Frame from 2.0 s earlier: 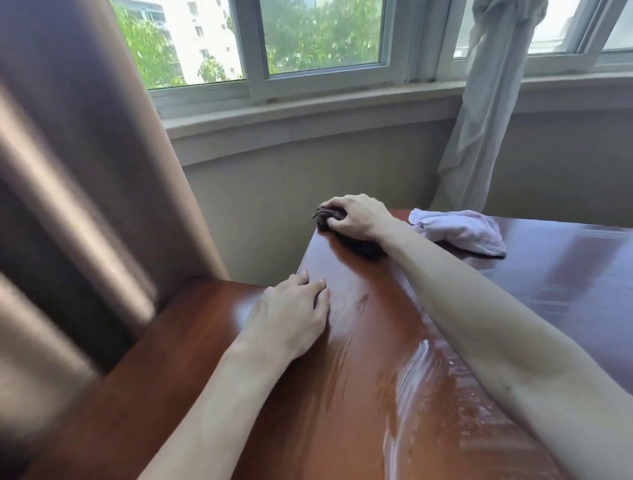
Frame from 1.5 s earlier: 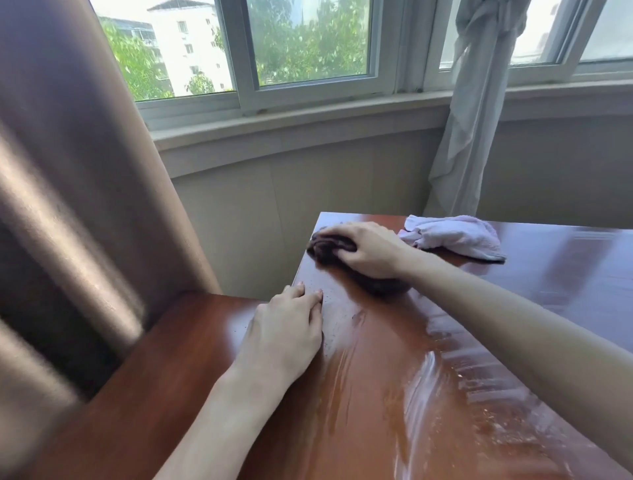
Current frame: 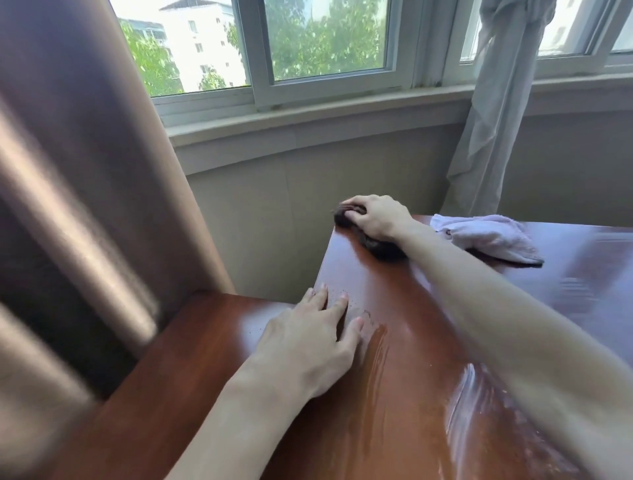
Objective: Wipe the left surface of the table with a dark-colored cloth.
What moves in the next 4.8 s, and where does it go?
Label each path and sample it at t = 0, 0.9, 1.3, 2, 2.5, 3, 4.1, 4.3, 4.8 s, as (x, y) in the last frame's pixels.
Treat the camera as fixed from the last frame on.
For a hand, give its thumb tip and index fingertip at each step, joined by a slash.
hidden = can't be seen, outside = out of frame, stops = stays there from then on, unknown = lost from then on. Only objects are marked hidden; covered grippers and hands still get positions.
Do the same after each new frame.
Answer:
dark brown cloth: (366, 236) (363, 289) (356, 235) (366, 256) (347, 271) (360, 285) (374, 308) (368, 249) (366, 268)
left hand: (359, 315)/(347, 284) (357, 308)/(354, 284) (357, 305)/(352, 284) (368, 314)/(347, 285) (364, 310)/(349, 299) (330, 328)/(333, 299) (351, 329)/(344, 307) (355, 317)/(353, 297) (354, 318)/(353, 298)
right hand: (344, 215)/(336, 207) (344, 279)/(320, 258) (345, 222)/(339, 212) (355, 243)/(329, 236) (342, 263)/(315, 249) (347, 263)/(325, 250) (364, 286)/(344, 260) (360, 230)/(348, 217) (351, 253)/(336, 238)

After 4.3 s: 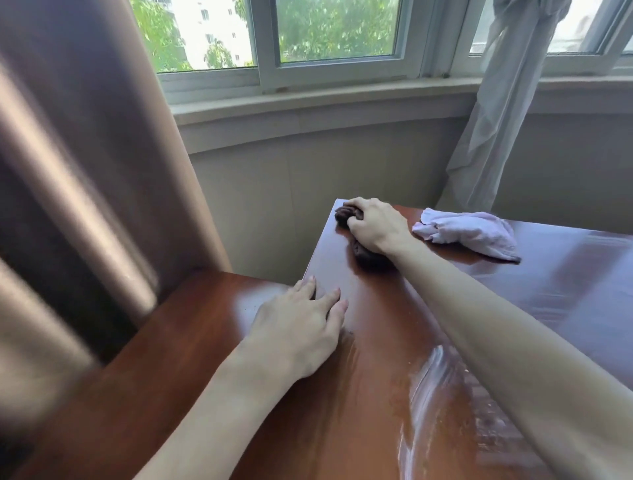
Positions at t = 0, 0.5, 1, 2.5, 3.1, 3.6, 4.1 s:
dark brown cloth: (360, 238) (356, 256) (357, 257) (294, 363) outside outside (283, 454)
left hand: (341, 299)/(341, 282) (340, 300)/(341, 282) (345, 302)/(344, 281) outside outside outside outside
right hand: (354, 220)/(344, 206) (343, 240)/(331, 226) (346, 240)/(331, 224) (278, 335)/(262, 318) outside/(178, 462) outside (262, 420)/(231, 387)

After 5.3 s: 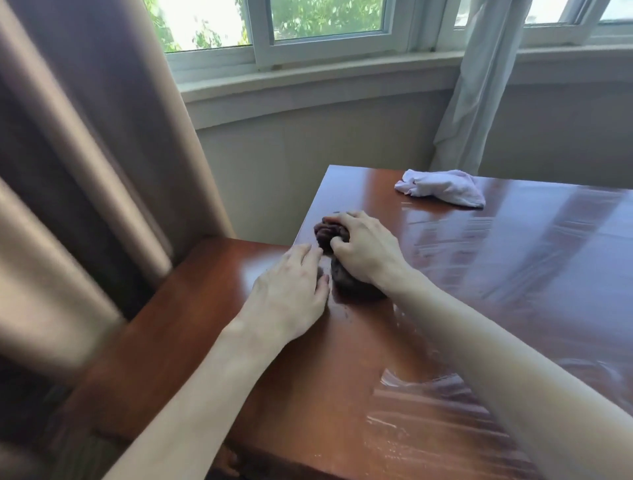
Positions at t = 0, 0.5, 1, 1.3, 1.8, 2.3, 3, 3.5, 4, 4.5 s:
dark brown cloth: (344, 262) (351, 208) (362, 287) (362, 215) (365, 216) (410, 276) (399, 231) (404, 217) (381, 184) (412, 195)
pale lavender cloth: (442, 187) (442, 187) (442, 187) (442, 187) (442, 187) (442, 187) (380, 159) (372, 157) (346, 142) (359, 155)
left hand: (327, 270)/(323, 246) (331, 268)/(325, 245) (327, 261)/(326, 254) (336, 266)/(333, 241) (334, 261)/(335, 251) (436, 201)/(436, 172) (367, 162)/(372, 149) (356, 161)/(360, 146) (333, 146)/(332, 134) (347, 157)/(347, 144)
right hand: (339, 237)/(324, 219) (349, 191)/(337, 185) (358, 266)/(338, 249) (360, 198)/(349, 193) (362, 202)/(347, 194) (400, 252)/(382, 237) (396, 212)/(384, 200) (400, 200)/(382, 191) (378, 169)/(367, 163) (409, 181)/(391, 173)

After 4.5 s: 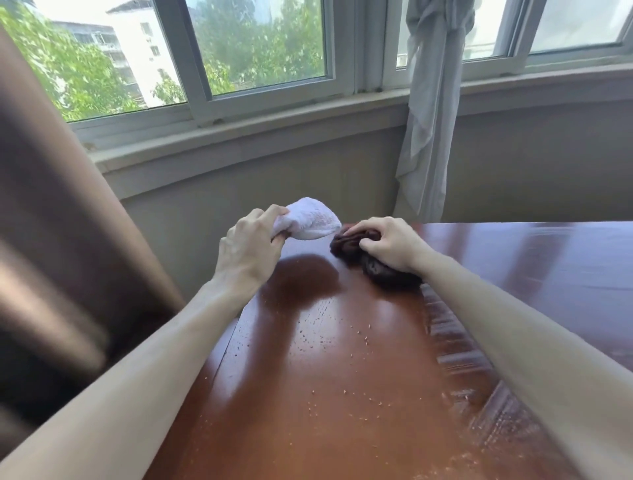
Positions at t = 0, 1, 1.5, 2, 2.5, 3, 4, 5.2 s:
dark brown cloth: (372, 258) (394, 264) (393, 259) (407, 252) (396, 290) (381, 338) (406, 437) outside
pale lavender cloth: (304, 220) (293, 232) (308, 232) (322, 231) (313, 240) stops
left hand: (287, 226)/(287, 209) (273, 240)/(278, 221) unknown
right hand: (366, 243)/(344, 234) (386, 250)/(364, 242) (385, 246)/(367, 237) (403, 230)/(386, 221) (394, 268)/(381, 258) (376, 320)/(346, 305) (396, 405)/(369, 380) outside

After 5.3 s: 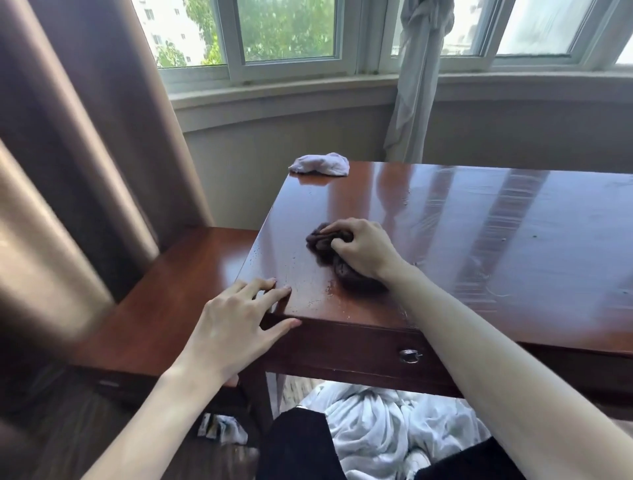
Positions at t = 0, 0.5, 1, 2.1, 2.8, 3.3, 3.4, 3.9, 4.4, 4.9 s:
dark brown cloth: (342, 257) (323, 284) (306, 291) (378, 271) (366, 311) (351, 305) (310, 296) (380, 253) (371, 259) (311, 251)
left hand: (298, 318)/(288, 292) (250, 292)/(252, 281) (268, 293)/(268, 278) (330, 320)/(324, 280) (332, 323)/(322, 284) (290, 322)/(283, 282) (294, 323)/(280, 283) (287, 319)/(279, 282) (292, 321)/(279, 285) (235, 296)/(239, 289)
right hand: (336, 244)/(320, 233) (319, 266)/(298, 250) (309, 291)/(286, 277) (374, 254)/(362, 242) (358, 316)/(357, 295) (341, 311)/(338, 289) (301, 307)/(299, 286) (366, 233)/(363, 226) (357, 235)/(352, 225) (297, 231)/(286, 225)

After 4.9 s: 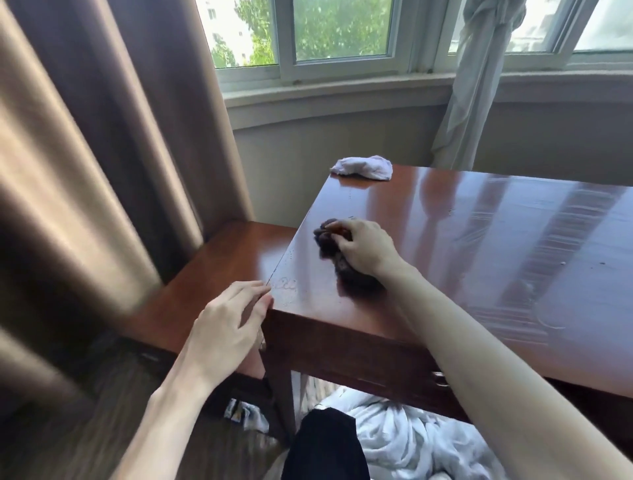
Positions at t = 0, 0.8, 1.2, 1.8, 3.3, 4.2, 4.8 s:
dark brown cloth: (345, 257) (409, 291) (419, 239) (417, 212) (429, 243) (433, 178) (431, 255)
left hand: (268, 296)/(272, 289) (352, 280)/(342, 263) (388, 231)/(376, 219) (383, 221)/(373, 204) (382, 210)/(375, 206) (386, 210)/(381, 197) (387, 207)/(380, 199)
right hand: (333, 236)/(323, 229) (406, 288)/(393, 267) (411, 219)/(400, 210) (412, 198)/(407, 196) (427, 227)/(418, 224) (436, 162)/(429, 165) (426, 236)/(414, 233)

